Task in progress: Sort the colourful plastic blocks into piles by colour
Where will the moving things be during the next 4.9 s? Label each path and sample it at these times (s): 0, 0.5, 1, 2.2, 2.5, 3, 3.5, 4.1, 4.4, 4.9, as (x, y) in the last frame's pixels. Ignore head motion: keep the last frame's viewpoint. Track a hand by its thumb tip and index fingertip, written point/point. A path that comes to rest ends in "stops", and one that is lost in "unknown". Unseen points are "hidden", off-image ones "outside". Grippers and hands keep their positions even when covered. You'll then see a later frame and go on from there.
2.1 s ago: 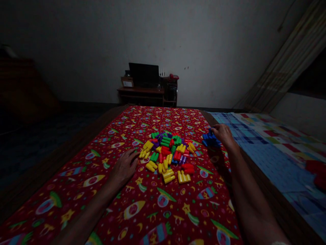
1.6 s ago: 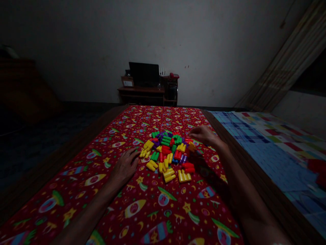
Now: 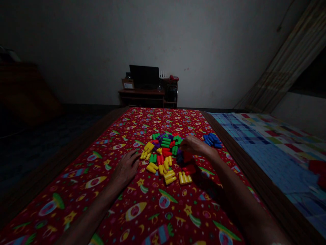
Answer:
blue plastic block: hidden (193, 130) (202, 134) hidden hidden hidden hidden hidden hidden hidden
green plastic block: hidden hidden hidden hidden hidden hidden hidden (148, 156) (148, 156) (159, 143)
red plastic block: (189, 169) (189, 169) (189, 169) (185, 176) hidden hidden hidden (186, 175) stops
red plastic block: hidden hidden hidden (145, 175) (146, 179) (149, 180) stops
left hand: (138, 160)/(142, 156) (138, 159)/(141, 156) (138, 160)/(141, 155) (140, 145)/(146, 145) (139, 154)/(143, 149) (132, 151)/(139, 150) (147, 159)/(150, 160) (146, 159)/(148, 160) (145, 158)/(149, 157) (145, 157)/(148, 160)
right hand: (183, 150)/(183, 154) (192, 134)/(191, 131) (200, 132)/(200, 135) (158, 147)/(152, 153) (150, 168)/(147, 156) (162, 142)/(158, 143) (158, 149)/(154, 149) (191, 134)/(189, 133) (167, 140)/(163, 138) (161, 148)/(160, 143)

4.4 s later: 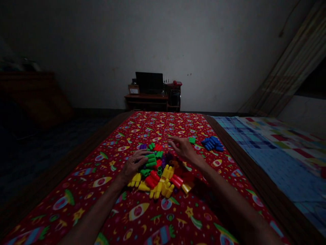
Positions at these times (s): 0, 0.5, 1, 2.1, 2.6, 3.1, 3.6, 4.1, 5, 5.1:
green plastic block: (151, 157) (162, 145) (192, 141) hidden hidden hidden hidden hidden hidden hidden
green plastic block: hidden hidden hidden (144, 159) (148, 161) (177, 138) (188, 142) stops
green plastic block: (151, 146) (151, 146) (151, 146) (151, 146) (151, 146) (151, 146) (151, 146) (168, 141) (191, 133) (191, 135)
left hand: (148, 158)/(152, 159) (148, 158)/(152, 162) (147, 157)/(152, 162) (143, 155)/(143, 154) (146, 158)/(146, 156) (143, 154)/(148, 153) (142, 148)/(145, 146) (153, 146)/(157, 142) (148, 149)/(150, 148) (148, 150)/(150, 147)
right hand: (170, 142)/(166, 140) (164, 149)/(163, 145) (193, 140)/(196, 141) (190, 141)/(188, 139) (155, 160)/(153, 157) (179, 139)/(180, 142) (191, 138)/(191, 139) (192, 133)/(192, 136) (193, 136)/(190, 135) (193, 137)/(190, 136)

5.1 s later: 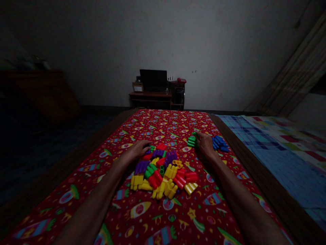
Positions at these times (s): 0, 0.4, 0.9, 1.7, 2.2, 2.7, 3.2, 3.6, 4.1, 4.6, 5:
green plastic block: (152, 148) (150, 147) (165, 146) (191, 144) (191, 144) hidden hidden hidden hidden hidden hidden
green plastic block: (165, 154) (165, 154) hidden hidden (160, 154) (169, 146) (187, 142) stops
green plastic block: (162, 171) (162, 171) (162, 171) (162, 171) (162, 171) (162, 171) (162, 171) (166, 159) (170, 143) (196, 133) (196, 137)
green plastic block: (152, 169) (152, 169) (152, 169) (152, 169) (152, 169) (152, 169) (152, 169) (152, 169) (152, 169) (152, 169) (155, 163)
left hand: (150, 148)/(153, 145) (151, 150)/(151, 146) (164, 148)/(164, 142) (165, 155)/(168, 154) (157, 157)/(164, 152) (166, 146)/(167, 143) (161, 157)/(166, 154) (166, 170)/(163, 169) (168, 146)/(170, 140) (154, 159)/(157, 157) (151, 172)/(157, 167)
right hand: (196, 136)/(194, 135) (195, 134)/(193, 138) (170, 147)/(167, 147) (195, 135)/(195, 139) (195, 130)/(195, 134) (172, 148)/(169, 147) (192, 142)/(186, 137) (185, 141)/(177, 139) (179, 138)/(174, 134) (198, 134)/(197, 135) (200, 134)/(199, 138)

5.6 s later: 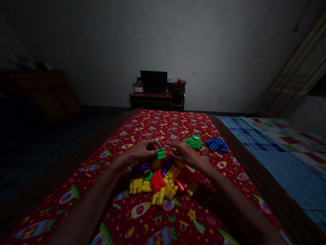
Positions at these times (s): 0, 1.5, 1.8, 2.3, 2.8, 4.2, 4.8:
green plastic block: (148, 176) hidden (165, 148) (195, 130) (193, 137) hidden hidden
left hand: (159, 152)/(161, 150) (152, 167)/(153, 167) (165, 149)/(165, 148) (161, 147)/(164, 147) (162, 149)/(165, 150) (153, 147)/(157, 147) (145, 144)/(146, 142)
right hand: (170, 153)/(165, 147) (195, 131)/(193, 134) (169, 150)/(167, 151) (199, 134)/(194, 128) (197, 141)/(189, 139) (187, 126)/(194, 135) (195, 132)/(198, 143)

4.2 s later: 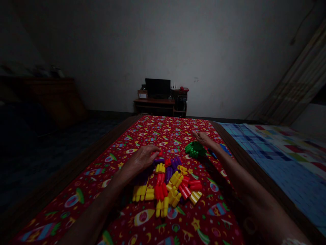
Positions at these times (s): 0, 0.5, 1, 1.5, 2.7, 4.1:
yellow plastic block: hidden hidden hidden hidden (172, 170) (240, 172)
yellow plastic block: hidden hidden hidden hidden (185, 203) (191, 208)
red plastic block: (161, 192) (161, 192) (162, 190) (152, 203) hidden hidden
left hand: (157, 152)/(161, 153) (149, 149)/(150, 148) (169, 158)/(170, 158) (157, 174)/(162, 166) (170, 171)/(171, 167) (187, 209)/(190, 199)
right hand: (190, 132)/(197, 142) (199, 139)/(201, 149) (188, 175)/(186, 162) (174, 173)/(169, 166) (227, 167)/(226, 166) (244, 179)/(240, 173)

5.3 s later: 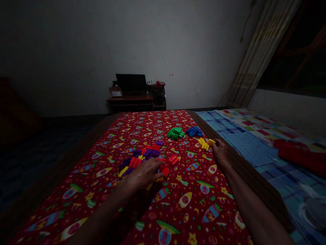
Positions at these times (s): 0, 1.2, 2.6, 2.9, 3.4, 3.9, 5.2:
yellow plastic block: hidden hidden (193, 140) (200, 143) hidden hidden hidden
left hand: (162, 174)/(164, 167) (165, 168)/(165, 162) (155, 153)/(158, 146) (148, 157)/(151, 152) (147, 158)/(149, 152) (141, 160)/(142, 158) (154, 155)/(154, 154)
right hand: (212, 141)/(211, 140) (176, 162)/(172, 158) (191, 145)/(190, 135) (203, 143)/(202, 136) (192, 144)/(188, 143) (160, 173)/(157, 172) (209, 141)/(206, 139)

